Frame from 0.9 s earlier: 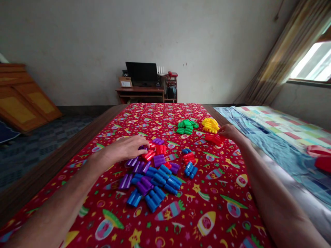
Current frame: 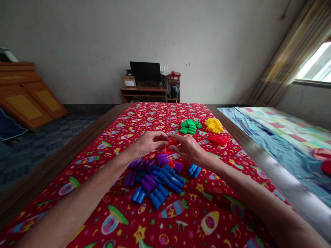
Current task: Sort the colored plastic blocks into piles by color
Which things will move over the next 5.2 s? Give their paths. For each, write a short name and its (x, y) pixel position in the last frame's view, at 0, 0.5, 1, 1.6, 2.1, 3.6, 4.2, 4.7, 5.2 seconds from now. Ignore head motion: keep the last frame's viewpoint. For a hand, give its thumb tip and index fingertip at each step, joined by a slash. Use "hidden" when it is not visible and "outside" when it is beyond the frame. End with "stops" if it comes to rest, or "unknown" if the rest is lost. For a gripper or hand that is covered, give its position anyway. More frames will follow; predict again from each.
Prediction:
red plastic block: (170, 145) (210, 137) hidden hidden hidden hidden hidden hidden hidden
red plastic block: (155, 144) (156, 144) (159, 145) (174, 138) (221, 141) hidden hidden hidden hidden
red plastic block: (171, 165) (171, 165) (171, 165) (171, 165) (171, 165) (167, 150) (178, 146) hidden hidden
blue plastic block: (194, 170) (194, 170) (194, 170) (194, 170) (194, 170) (194, 170) (194, 170) (194, 170) (187, 163)
left hand: (170, 142)/(168, 141) (153, 145)/(156, 140) (160, 147)/(160, 139) (172, 143)/(170, 142) (169, 154)/(173, 148) (173, 155)/(174, 150) (181, 150)/(177, 136) (178, 162)/(182, 157) (194, 191)/(197, 183)
right hand: (171, 147)/(167, 140) (209, 132)/(207, 135) (198, 131)/(197, 135) (180, 139)/(178, 139) (216, 133)/(215, 134) (216, 136)/(223, 140) (180, 149)/(176, 147) (234, 137)/(229, 140) (226, 134)/(225, 135)

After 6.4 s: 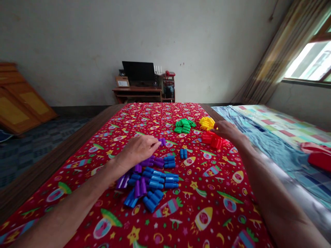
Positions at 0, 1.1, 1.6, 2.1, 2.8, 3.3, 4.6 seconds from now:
blue plastic block: (170, 162) (172, 158) (186, 144) (185, 144) (185, 144) hidden hidden
blue plastic block: (172, 180) (172, 180) (172, 180) (172, 180) (171, 168) hidden (178, 144)
purple plastic block: (162, 142) (150, 148) (138, 149) stops
left hand: (159, 143)/(155, 149) (156, 148)/(155, 151) (146, 141)/(149, 138) (140, 141)/(144, 141) stops
right hand: (212, 129)/(214, 130) (172, 159)/(168, 159) (187, 139)/(185, 141) unknown

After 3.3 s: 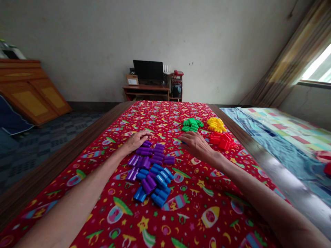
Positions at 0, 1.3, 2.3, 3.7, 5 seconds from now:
blue plastic block: (142, 175) (142, 175) (175, 145) (178, 145) hidden
left hand: (149, 137)/(153, 137) (149, 137)/(153, 137) (175, 150)/(176, 143) (178, 147)/(174, 143) (163, 139)/(163, 140)
right hand: (180, 147)/(180, 146) (163, 180)/(155, 177) (178, 143)/(174, 144) (183, 143)/(180, 145) (205, 146)/(208, 150)

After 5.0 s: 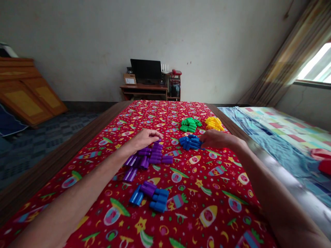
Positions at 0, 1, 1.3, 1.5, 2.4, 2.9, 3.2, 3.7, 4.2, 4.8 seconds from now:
blue plastic block: (137, 197) (137, 196) (148, 169) (159, 168) (161, 166) (161, 152) hidden hidden hidden hidden
purple plastic block: (167, 160) (167, 160) (172, 153) (172, 152) stops
purple plastic block: (130, 174) (130, 174) (133, 173) hidden hidden hidden hidden (141, 163) stops
purple plastic block: (156, 158) (156, 158) (155, 155) (158, 156) (163, 158) (166, 159) stops
left hand: (161, 139)/(161, 140) (146, 148)/(150, 139) (141, 186)/(147, 150) (152, 172)/(155, 151) (163, 175)/(168, 162) (163, 157)/(161, 140) (163, 154)/(164, 143) (146, 143)/(149, 139) (144, 140)/(146, 133) (158, 140)/(165, 144)
right hand: (203, 145)/(206, 149) (151, 212)/(139, 205) (164, 170)/(151, 164) (166, 161)/(164, 158) (198, 132)/(199, 132) (195, 134)/(197, 136) (166, 160)/(161, 154) (195, 142)/(193, 142) (181, 147)/(180, 152) (175, 155)/(173, 157)

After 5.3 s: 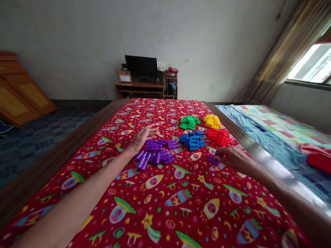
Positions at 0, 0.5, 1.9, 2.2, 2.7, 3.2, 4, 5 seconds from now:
purple plastic block: (214, 161) (223, 164) (223, 164) (223, 164) hidden hidden hidden hidden
purple plastic block: (168, 158) (165, 160) (214, 162) (214, 162) (214, 162) hidden hidden hidden
purple plastic block: (172, 144) (172, 144) (162, 141) stops
purple plastic block: hidden hidden hidden (164, 156) (164, 156) (164, 156) (211, 153) hidden
purple plastic block: hidden hidden hidden hidden (156, 147) (156, 147) (156, 147) (197, 153)
left hand: (150, 128)/(156, 126) (151, 130)/(157, 130) (154, 134)/(160, 135) stops
right hand: (215, 157)/(218, 160) (170, 163)/(164, 161) (165, 153)/(159, 145) (177, 165)/(165, 156) (203, 153)/(201, 145) (180, 155)/(179, 157) (206, 153)/(205, 153) (205, 151)/(196, 146)

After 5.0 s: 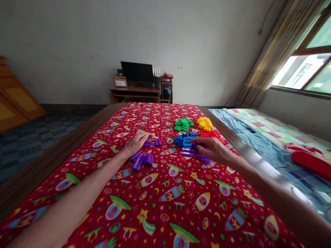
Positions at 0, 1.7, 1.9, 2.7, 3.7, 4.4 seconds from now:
purple plastic block: (189, 152) (200, 153) (200, 153) hidden hidden hidden
purple plastic block: (148, 159) (148, 159) (148, 159) (148, 159) hidden (156, 156)
left hand: (149, 135)/(154, 137) (173, 154)/(174, 149) (153, 138)/(155, 138) (169, 158)/(172, 142) (179, 155)/(178, 143) (155, 161)/(159, 157)
right hand: (196, 149)/(188, 145) (209, 148)/(206, 149) unknown

